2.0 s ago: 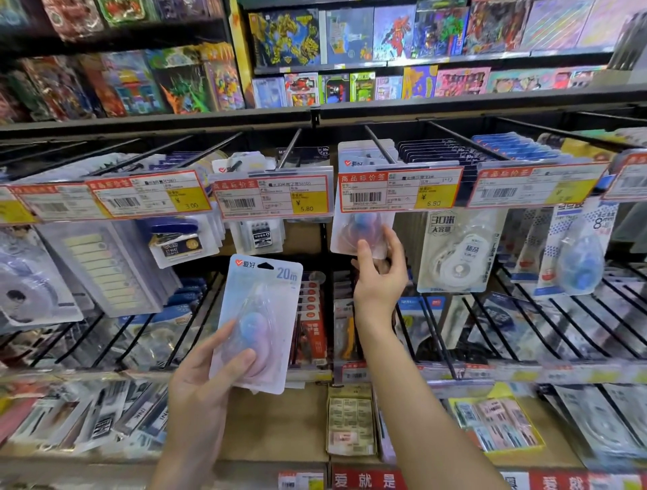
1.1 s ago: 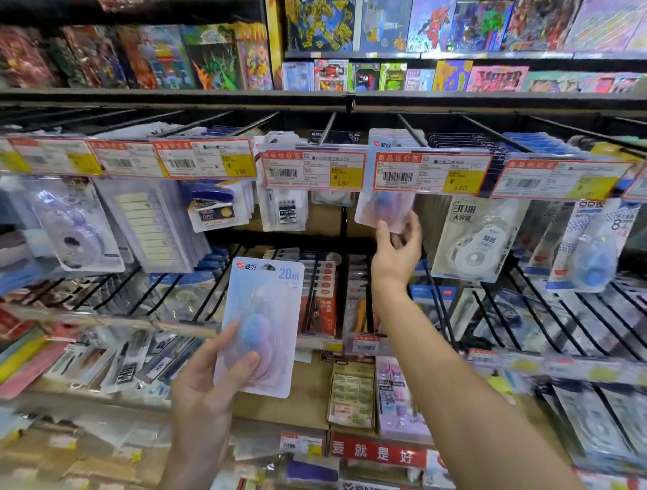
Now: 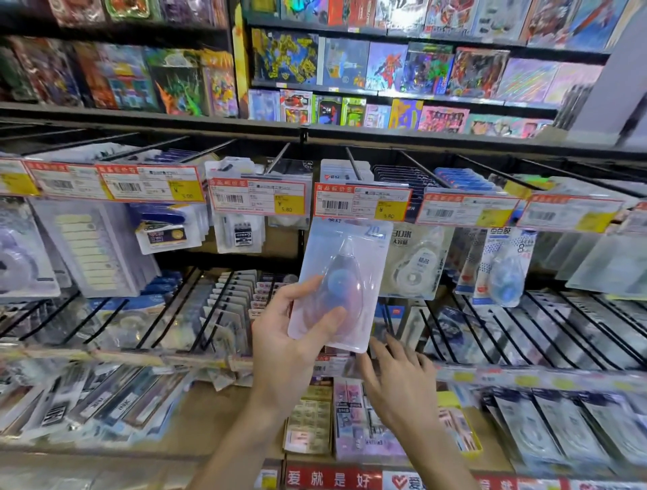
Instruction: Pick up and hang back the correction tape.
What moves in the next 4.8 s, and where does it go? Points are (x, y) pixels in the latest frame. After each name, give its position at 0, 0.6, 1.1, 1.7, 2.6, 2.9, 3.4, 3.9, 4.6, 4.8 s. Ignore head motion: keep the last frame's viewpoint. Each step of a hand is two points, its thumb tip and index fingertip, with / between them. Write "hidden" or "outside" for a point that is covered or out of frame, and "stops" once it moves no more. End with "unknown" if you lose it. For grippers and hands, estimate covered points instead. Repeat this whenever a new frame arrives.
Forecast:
blue-pink correction tape pack: (341, 284) (353, 267) (346, 262) (339, 231) (342, 214) (342, 214) (342, 214) hidden hidden hidden
left hand: (343, 314)/(323, 282) (357, 289)/(336, 264) (336, 289)/(319, 276) (335, 259)/(318, 248) (330, 268)/(307, 256) (362, 343)/(353, 322) outside/(570, 479) outside outside outside
right hand: (361, 349)/(366, 345) (361, 354)/(366, 347) (363, 352)/(366, 345) (362, 351)/(367, 345) (362, 350)/(370, 340) (379, 363)/(388, 350) outside outside outside outside

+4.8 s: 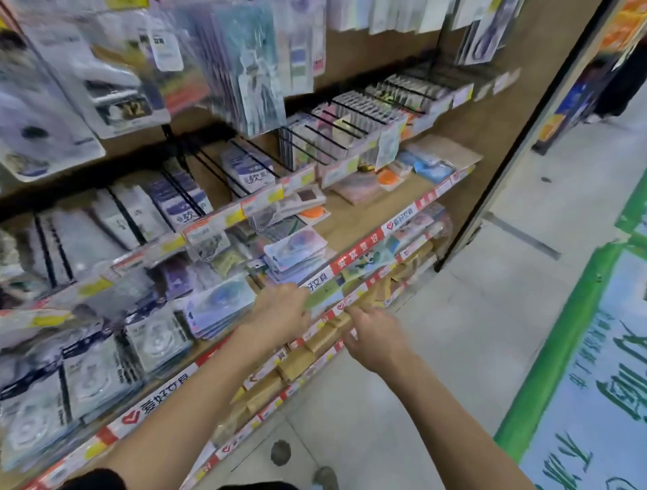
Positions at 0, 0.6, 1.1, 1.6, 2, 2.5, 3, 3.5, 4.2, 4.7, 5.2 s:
blue-pink correction tape pack: (295, 249) (295, 249) (289, 251) (295, 251) (316, 244) (356, 231) (365, 230) (361, 238) (345, 248) (324, 280) (262, 440)
blue-pink correction tape pack: hidden hidden hidden hidden (294, 242) (304, 241) (300, 245) (300, 246) (301, 251) (296, 300) outside
left hand: (307, 304)/(302, 295) (298, 274)/(292, 270) (303, 267)/(287, 265) (304, 280)/(291, 283) (314, 264)/(301, 264) (320, 238)/(286, 251) (315, 237)/(278, 251) (315, 238)/(285, 251) (320, 257)/(291, 255) (318, 306)/(283, 303) outside
right hand: (347, 329)/(347, 306) (320, 261)/(314, 250) (307, 239)/(296, 236) (312, 239)/(304, 239) (327, 241)/(314, 232) (367, 232)/(359, 221) (375, 230)/(369, 218) (371, 237)/(364, 226) (354, 247)/(349, 235) (335, 281)/(325, 265) (285, 460)/(262, 429)

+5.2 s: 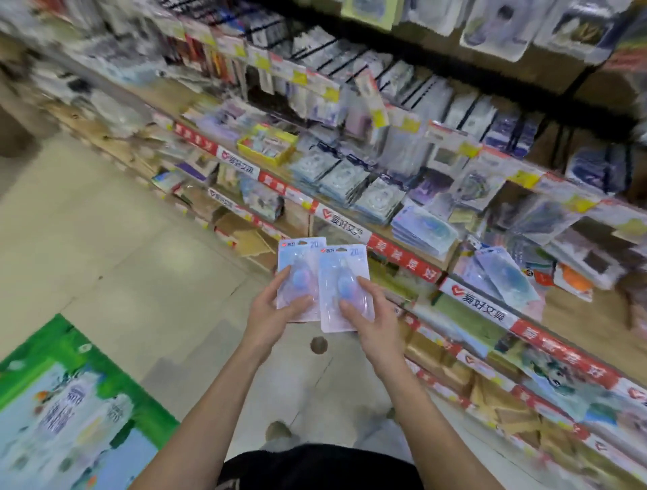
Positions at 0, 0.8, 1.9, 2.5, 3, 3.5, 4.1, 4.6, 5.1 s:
blue-pink correction tape pack: (345, 288) (166, 184) (159, 20) outside outside outside outside outside outside
blue-pink correction tape pack: (300, 280) (110, 189) (126, 7) outside outside outside outside outside outside
left hand: (314, 297)/(297, 268) (135, 208)/(106, 182) (134, 31)/(127, 6) outside outside outside outside outside outside
right hand: (341, 303)/(354, 281) (165, 195)/(180, 176) (152, 31)/(170, 22) outside outside outside outside outside outside

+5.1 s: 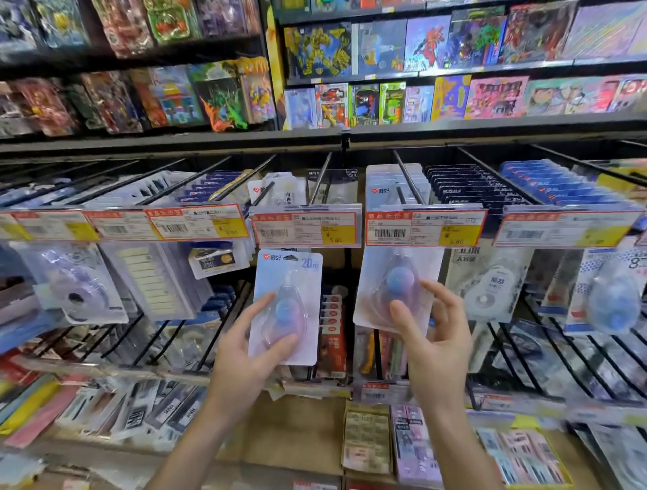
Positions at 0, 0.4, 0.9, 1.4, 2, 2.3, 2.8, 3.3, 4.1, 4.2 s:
blue-pink correction tape pack: (399, 273) (391, 257) (393, 227) (394, 226) hidden hidden hidden hidden hidden hidden
blue-pink correction tape pack: (286, 307) (314, 304) (327, 304) (340, 307) (398, 319) (403, 302) (416, 300) (399, 260) (397, 234) (397, 233)
left hand: (302, 336)/(278, 295) (325, 335)/(305, 291) (336, 337)/(321, 290) (350, 343)/(333, 291) (404, 367)/(387, 301) (420, 341)/(392, 282) (429, 330)/(401, 276) (395, 301)/(378, 276) (398, 267)/(379, 247) (397, 269)/(381, 249)
right hand: (393, 301)/(418, 281) (391, 278)/(409, 259) (386, 259)/(406, 240) (380, 280)/(405, 250) (421, 362)/(435, 361) (416, 370)/(430, 357) (417, 374)/(419, 354) (416, 372)/(420, 371) (419, 375)/(420, 376) (419, 373)/(420, 365)

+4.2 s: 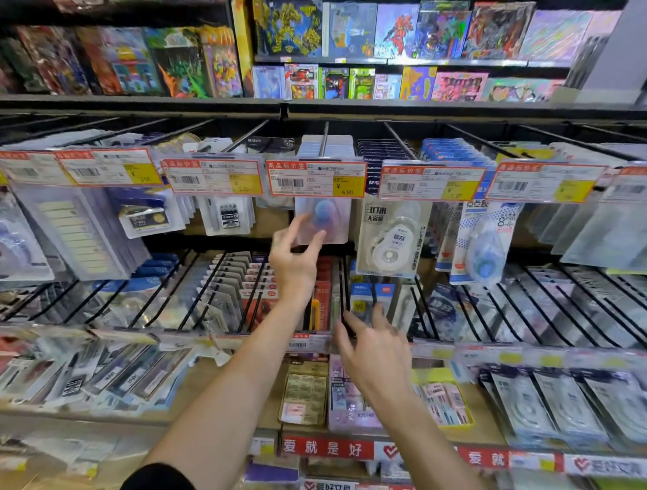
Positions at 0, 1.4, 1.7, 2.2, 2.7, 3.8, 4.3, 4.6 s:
left hand: (323, 231)/(309, 211) (603, 454)/(592, 424) outside outside outside outside outside outside
right hand: (338, 323)/(344, 320) (610, 468)/(608, 432) outside outside outside outside outside outside

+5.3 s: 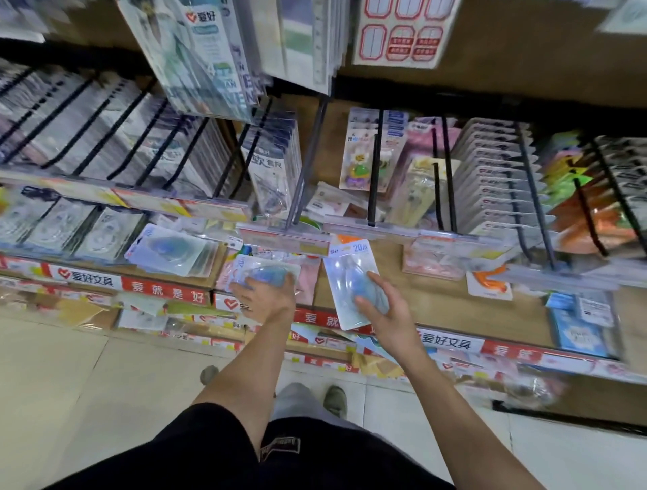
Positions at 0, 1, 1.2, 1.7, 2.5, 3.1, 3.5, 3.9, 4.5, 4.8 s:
blue-green correction tape pack: (355, 284) (353, 287) (338, 292) (271, 308) outside outside outside outside outside outside
blue-green correction tape pack: (266, 277) (262, 276) (256, 289) (214, 324) outside outside outside outside outside outside
left hand: (291, 273)/(245, 279) (290, 292)/(258, 280) (286, 302)/(252, 288) (235, 344)/(211, 316) outside outside outside outside outside outside
right hand: (357, 296)/(365, 274) (355, 300)/(363, 278) (338, 301)/(346, 284) (272, 323)/(278, 302) outside outside outside outside outside outside

